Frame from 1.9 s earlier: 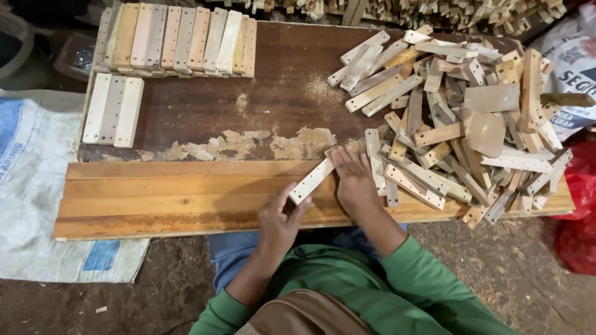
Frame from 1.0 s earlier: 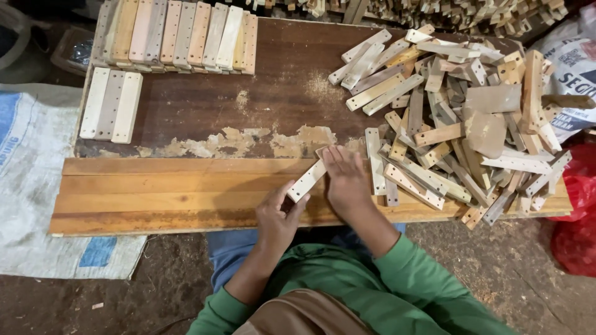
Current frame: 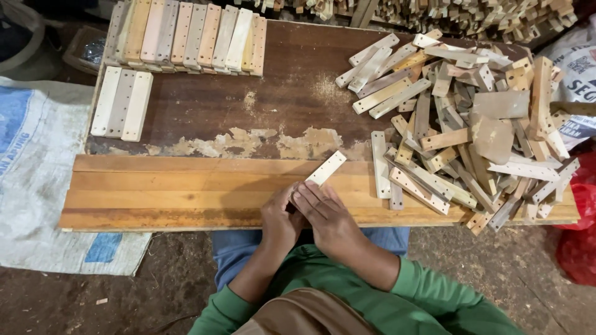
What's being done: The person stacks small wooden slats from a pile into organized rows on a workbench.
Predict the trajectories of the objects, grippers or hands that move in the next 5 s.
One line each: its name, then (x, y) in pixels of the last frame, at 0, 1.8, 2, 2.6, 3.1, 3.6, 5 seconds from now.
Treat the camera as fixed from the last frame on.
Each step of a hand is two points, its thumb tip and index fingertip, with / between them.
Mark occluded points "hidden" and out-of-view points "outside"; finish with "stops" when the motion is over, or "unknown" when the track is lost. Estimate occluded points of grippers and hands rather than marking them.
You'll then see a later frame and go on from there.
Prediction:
small worn sandpaper piece: hidden hidden hidden hidden (322, 164) (341, 171) (333, 158)
left hand: (310, 200)/(301, 183) (305, 196)/(301, 183) (309, 197)/(299, 188) (309, 198)/(301, 191) (310, 199)/(301, 196) (307, 198)/(300, 187) (313, 206)/(284, 179)
right hand: (319, 205)/(299, 191) (317, 181)/(315, 165) (343, 169)/(331, 150) (341, 169)/(331, 154) (331, 183)/(316, 163) (345, 178)/(335, 162) (341, 177)/(329, 152)

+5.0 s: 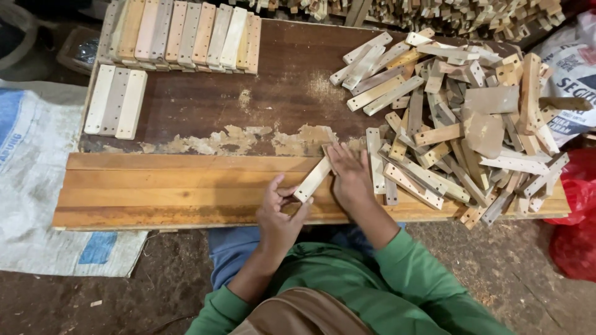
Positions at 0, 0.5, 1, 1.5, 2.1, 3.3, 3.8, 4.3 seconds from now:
cream wooden slat with holes: (315, 178) (317, 177) (323, 173) (314, 174) (327, 171) (227, 123) (146, 100) (150, 99)
small worn sandpaper piece: (330, 154) (331, 154) (333, 153) (335, 152) hidden (270, 140) (172, 133) (303, 108)
left hand: (310, 202)/(282, 175) (310, 201)/(281, 174) (308, 201)/(281, 172) (309, 192)/(298, 183) (308, 196)/(297, 199) (212, 154)/(200, 153) (138, 129)/(125, 132) (135, 126)/(125, 132)
right hand: (338, 173)/(326, 148) (331, 184)/(318, 157) (317, 203)/(300, 182) (341, 165)/(331, 144) (320, 197)/(304, 179) (273, 148)/(262, 128) (189, 139)/(169, 128) (302, 126)/(297, 109)

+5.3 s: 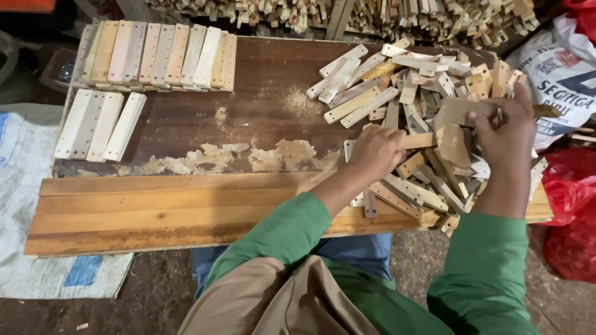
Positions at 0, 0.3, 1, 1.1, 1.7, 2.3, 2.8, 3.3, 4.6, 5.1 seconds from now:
tan wooden slat with holes: (413, 141) (369, 149) (272, 204) (274, 203) (285, 192) (277, 202) (280, 197) (282, 192) (271, 192) (278, 199)
gray rectangular sandpaper piece: (465, 113) (529, 121) (294, 178) (302, 176) (267, 208) (299, 170) (281, 182) (262, 210) (296, 160) (302, 164)
brown sandpaper sheet: (453, 146) (422, 151) (401, 160) stops
left hand: (401, 150)/(399, 141) (365, 164)/(358, 148) (278, 219)/(264, 204) (278, 219)/(265, 205) (276, 219)/(266, 207) (279, 220)/(265, 206) (278, 219)/(264, 205) (276, 220)/(264, 208) (269, 209)/(262, 195) (270, 214)/(264, 203)
right hand: (475, 118)/(485, 105) (531, 126)/(545, 133) (284, 200)/(277, 188) (298, 187)/(296, 175) (280, 219)/(267, 208) (303, 191)/(296, 182) (282, 196)/(272, 199) (280, 227)/(263, 209) (306, 175)/(293, 161) (310, 180)/(298, 163)

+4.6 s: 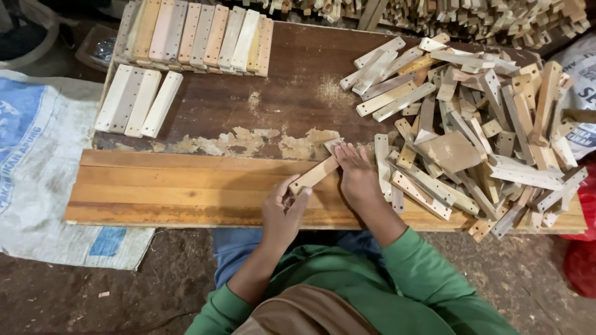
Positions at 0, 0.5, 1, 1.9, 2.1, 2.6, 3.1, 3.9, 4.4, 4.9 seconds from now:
tan wooden slat with holes: (315, 175) (324, 182) (319, 183) (325, 188) (326, 186) (332, 182) (333, 182) (322, 180) (323, 189) (323, 187)
gray rectangular sandpaper piece: (334, 146) (341, 151) (334, 153) (344, 161) (328, 172) (306, 196) (310, 193) (343, 154) (342, 159) (339, 153)
left hand: (310, 192)/(302, 178) (313, 197)/(307, 186) (311, 199)/(304, 189) (320, 204)/(312, 191) (317, 207)/(294, 182) (316, 208)/(285, 178) (314, 208)/(287, 176) (312, 198)/(305, 199) (313, 206)/(308, 206) (310, 204)/(305, 203)
right hand: (346, 162)/(334, 146) (351, 167)/(340, 148) (343, 183)/(335, 157) (357, 179)/(346, 161) (346, 194)/(333, 178) (332, 214)/(315, 194) (336, 213)/(319, 201) (351, 175)/(345, 154) (351, 180)/(341, 160) (348, 172)/(337, 155)

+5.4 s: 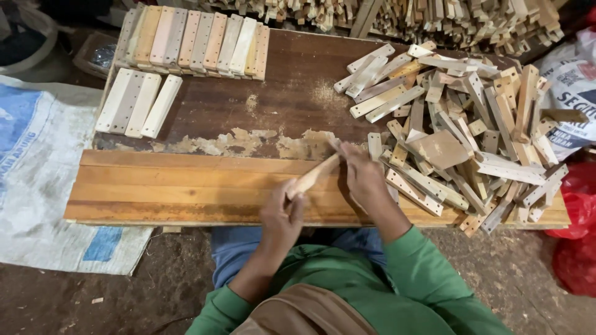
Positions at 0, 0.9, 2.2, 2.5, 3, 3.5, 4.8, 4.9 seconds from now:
tan wooden slat with holes: (314, 175) (168, 108) (182, 105) stops
pale whitish wooden slat with holes: (376, 160) (376, 160) (379, 157) (381, 154) (351, 168) (334, 174) (332, 177) (322, 182)
gray rectangular sandpaper piece: (336, 145) (183, 108) (402, 177) (406, 181) (399, 186) hidden hidden (333, 164)
left hand: (299, 193)/(292, 180) (177, 135)/(163, 137) (364, 190)/(367, 175) (383, 190)/(369, 174) (341, 186)/(331, 171) (315, 204)/(304, 192) stops
right hand: (349, 163)/(341, 146) (194, 115)/(183, 104) (405, 176)/(414, 168) (406, 182)/(415, 170) (397, 186)/(402, 173) (321, 201)/(306, 187) (326, 203)/(309, 188) (342, 182)/(330, 167)

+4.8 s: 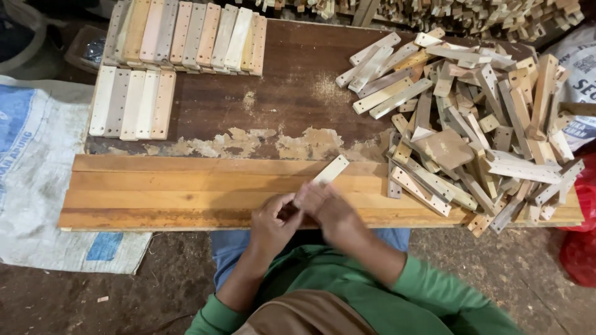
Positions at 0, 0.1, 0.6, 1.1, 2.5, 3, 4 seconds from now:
pale whitish wooden slat with holes: (325, 178) (315, 184) (317, 179) (314, 182) (319, 182) (316, 186) (324, 188)
gray rectangular sandpaper piece: hidden (327, 160) (335, 154) (321, 163) (335, 151) (323, 162) (345, 157)
left hand: (304, 207)/(295, 195) (308, 207)/(294, 193) (308, 205)/(293, 190) (307, 205)/(293, 191) (305, 201)/(294, 199) (303, 203)/(296, 201) (317, 210)/(308, 204)
right hand: (321, 203)/(302, 188) (338, 179)/(324, 164) (344, 168)/(333, 154) (340, 177)/(324, 162) (349, 168)/(335, 149) (335, 178)/(320, 158) (352, 177)/(341, 162)

